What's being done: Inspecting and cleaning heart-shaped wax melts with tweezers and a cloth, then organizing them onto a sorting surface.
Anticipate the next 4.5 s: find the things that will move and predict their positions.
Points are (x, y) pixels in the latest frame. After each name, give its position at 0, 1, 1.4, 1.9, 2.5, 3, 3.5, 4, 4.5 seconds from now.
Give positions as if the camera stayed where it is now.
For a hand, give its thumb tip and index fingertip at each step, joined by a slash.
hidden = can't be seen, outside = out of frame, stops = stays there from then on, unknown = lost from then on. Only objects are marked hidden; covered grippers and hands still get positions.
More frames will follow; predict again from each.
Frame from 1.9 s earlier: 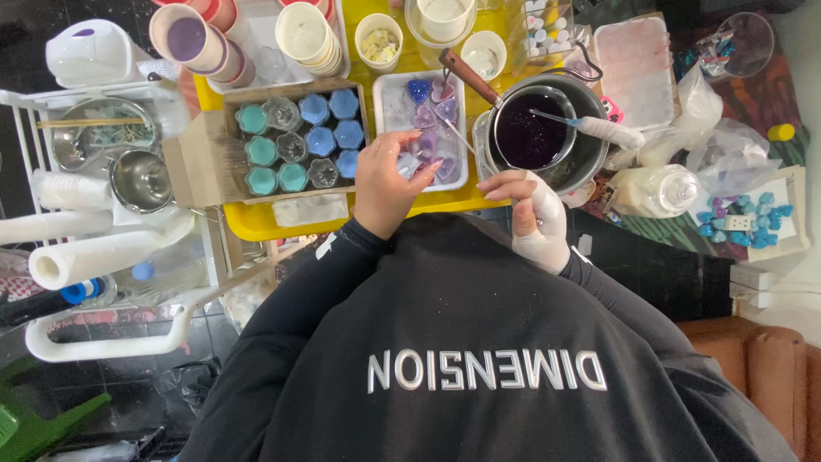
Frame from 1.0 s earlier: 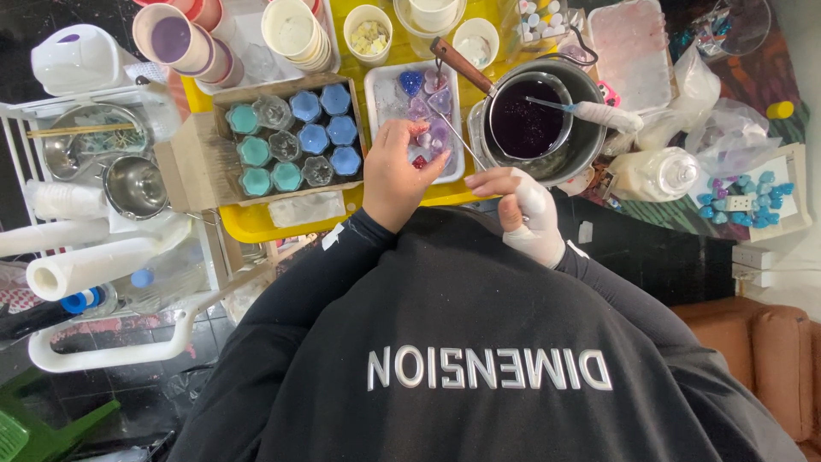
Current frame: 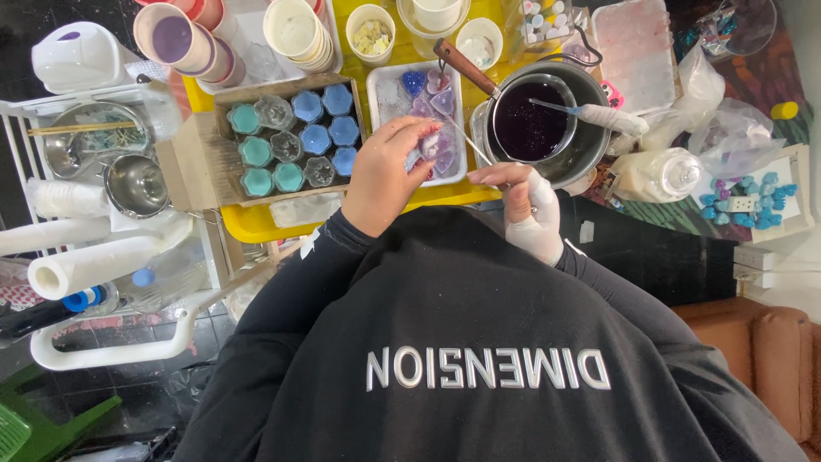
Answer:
purple heart-shaped wax melt: (430, 145) (432, 145) (455, 152) (447, 151) (446, 140) stops
long metal tweezers: (472, 145) (475, 139) (513, 129) (517, 138) (483, 150) (469, 151) (473, 144) (464, 148) (473, 150)
left hand: (428, 164)/(434, 125) (435, 161)/(432, 126) (456, 175)/(458, 123) (437, 151)/(450, 128) (422, 129)/(450, 119) stops
right hand: (519, 193)/(491, 184) (514, 201)/(487, 188) (563, 193)/(533, 178) (579, 210)/(541, 195) (529, 222)/(499, 203) (490, 227)/(471, 206) (484, 232)/(469, 208) (464, 227)/(455, 210) (471, 231)/(463, 215)

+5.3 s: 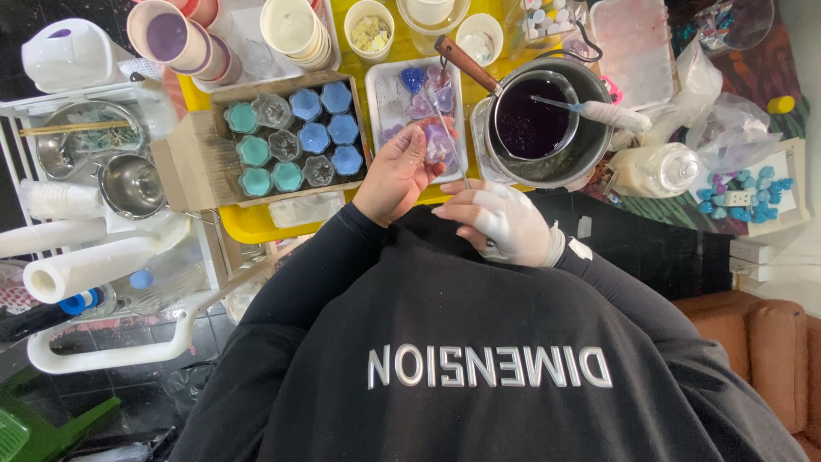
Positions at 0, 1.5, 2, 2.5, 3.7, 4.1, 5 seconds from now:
purple heart-shaped wax melt: (437, 141) (431, 143) (433, 144) (428, 147) (434, 156) stops
long metal tweezers: (453, 148) (447, 155) (447, 157) (449, 156) hidden (500, 135) (457, 138)
left hand: (415, 130)/(444, 126) (408, 133)/(434, 127) (407, 132)/(434, 126) (403, 134)/(429, 129) (410, 140)/(439, 135) (421, 165)/(430, 130) (414, 154)/(414, 123)
right hand: (455, 229)/(444, 210) (450, 232)/(438, 212) (448, 231)/(433, 213) (452, 234)/(434, 218) (486, 199)/(474, 189) (544, 193)/(515, 175) (509, 208)/(483, 197)

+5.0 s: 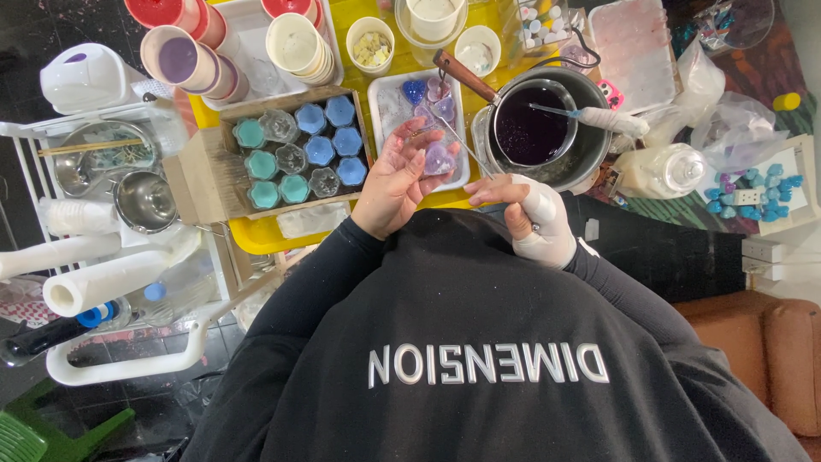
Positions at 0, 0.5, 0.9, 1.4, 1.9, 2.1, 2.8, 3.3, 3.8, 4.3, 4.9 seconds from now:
purple heart-shaped wax melt: (437, 159) (439, 159) (437, 154) (439, 147) (442, 147) (442, 149) (431, 152) (424, 154) (424, 153) (422, 122) (420, 111)
long metal tweezers: (460, 141) (453, 153) (463, 142) (454, 157) (450, 158) (445, 156) (478, 138) (450, 146) (441, 159) (445, 121) (435, 120)
left hand: (419, 153)/(421, 121) (424, 153)/(409, 109) (420, 146)/(403, 106) (418, 141)/(396, 99) (421, 142)/(400, 98) (421, 141)/(401, 98) (411, 135)/(415, 107) (400, 133)/(420, 120) (408, 134)/(420, 124) (416, 110)/(426, 118) (428, 99)/(413, 97)
right hand: (507, 215)/(483, 201) (468, 214)/(454, 206) (478, 208)/(462, 199) (454, 225)/(441, 210) (449, 231)/(430, 209) (455, 234)/(423, 210) (488, 193)/(476, 183) (463, 212)/(452, 203) (456, 231)/(437, 212) (463, 176)/(444, 153) (455, 191)/(429, 170)

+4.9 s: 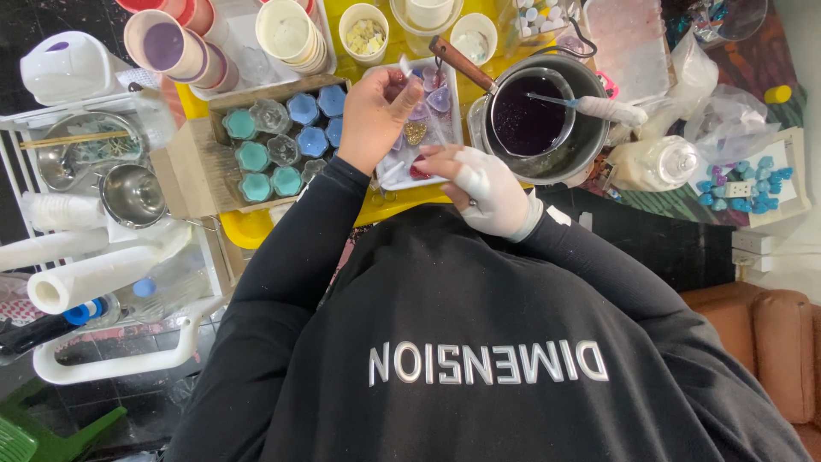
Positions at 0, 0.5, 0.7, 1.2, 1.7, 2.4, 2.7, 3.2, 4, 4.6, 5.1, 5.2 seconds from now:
purple heart-shaped wax melt: (414, 100) (420, 98) (413, 97) (413, 110) (410, 121) (403, 66) (392, 62) (393, 65) hidden hidden hidden hidden
long metal tweezers: (430, 113) (439, 127) (439, 127) (438, 146) (469, 143) (486, 131) (482, 131) (477, 139) (462, 141) (468, 143) stops
left hand: (422, 88)/(407, 84) (441, 113)/(410, 90) (439, 117)/(393, 67) (427, 114)/(388, 73) (386, 101)/(415, 103) (381, 75)/(381, 56) (385, 92)/(378, 44) (390, 64)/(386, 61) (366, 75)/(377, 59) (367, 80)/(376, 66) (374, 102)/(391, 75) (376, 97)/(392, 71)
right hand: (450, 188)/(422, 167) (458, 190)/(440, 175) (452, 198)/(437, 181) (442, 209)/(425, 198) (506, 181)/(482, 175) (533, 181)/(508, 171) (528, 181)/(501, 172) (523, 184)/(498, 182) (520, 194)/(492, 187) (527, 197)/(499, 191) stops

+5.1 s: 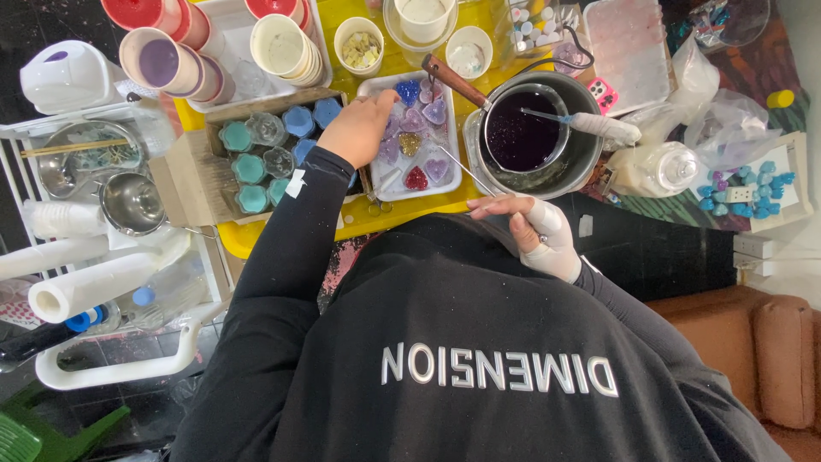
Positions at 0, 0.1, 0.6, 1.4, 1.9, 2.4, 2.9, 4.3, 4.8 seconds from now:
purple heart-shaped wax melt: hidden hidden hidden (394, 114) (441, 144) (440, 150) (382, 134) (400, 171) (407, 175)
long metal tweezers: (463, 168) (464, 169) (465, 169) (484, 161) (546, 158) (551, 158) hidden hidden hidden
small white cloth: hidden hidden hidden hidden hidden hidden hidden (438, 172) (455, 179)
left hand: (375, 123)/(392, 98) (377, 119)/(393, 95) (387, 136)/(402, 98) (401, 131)/(383, 57) (446, 168)/(429, 93) (446, 172)/(413, 86) (396, 151)/(339, 90) (409, 188)/(391, 149) (412, 191)/(405, 168)
right hand: (515, 222)/(489, 214) (515, 220)/(490, 215) (512, 220)/(489, 215) (541, 221)/(517, 211) (699, 181)/(642, 177) (709, 200)/(641, 189) (547, 203)/(504, 208) (437, 175)/(436, 161) (442, 189)/(451, 175)

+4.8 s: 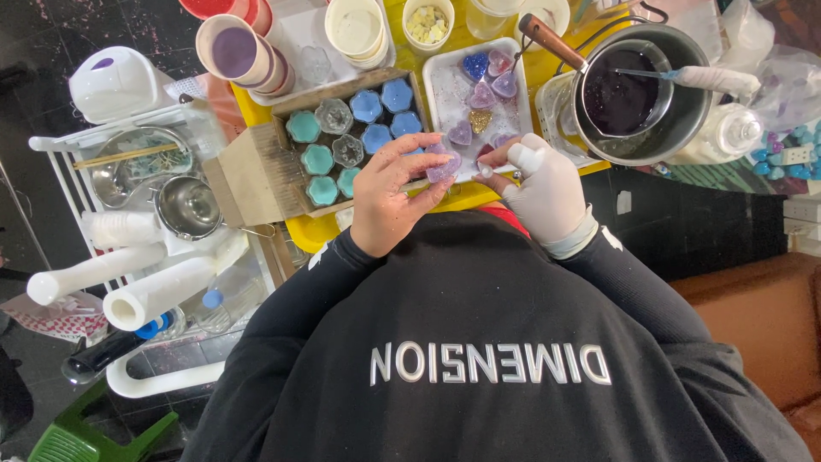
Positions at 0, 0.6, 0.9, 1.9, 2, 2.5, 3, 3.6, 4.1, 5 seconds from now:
small white cloth: (494, 169) (485, 168) (482, 163) (466, 160) (471, 161) (471, 162) (464, 161) (464, 160) (463, 166) (468, 161)
left hand: (447, 182)/(441, 157) (452, 193)/(427, 121) (449, 183)/(416, 112) stops
right hand: (479, 179)/(490, 165) (484, 184)/(484, 162) (488, 183)/(488, 149) (478, 182)/(479, 162) (481, 179)/(479, 156) (476, 182)/(476, 155) (479, 183)/(476, 161) (479, 179)/(477, 158) (475, 184)/(468, 153) (476, 177)/(472, 151)

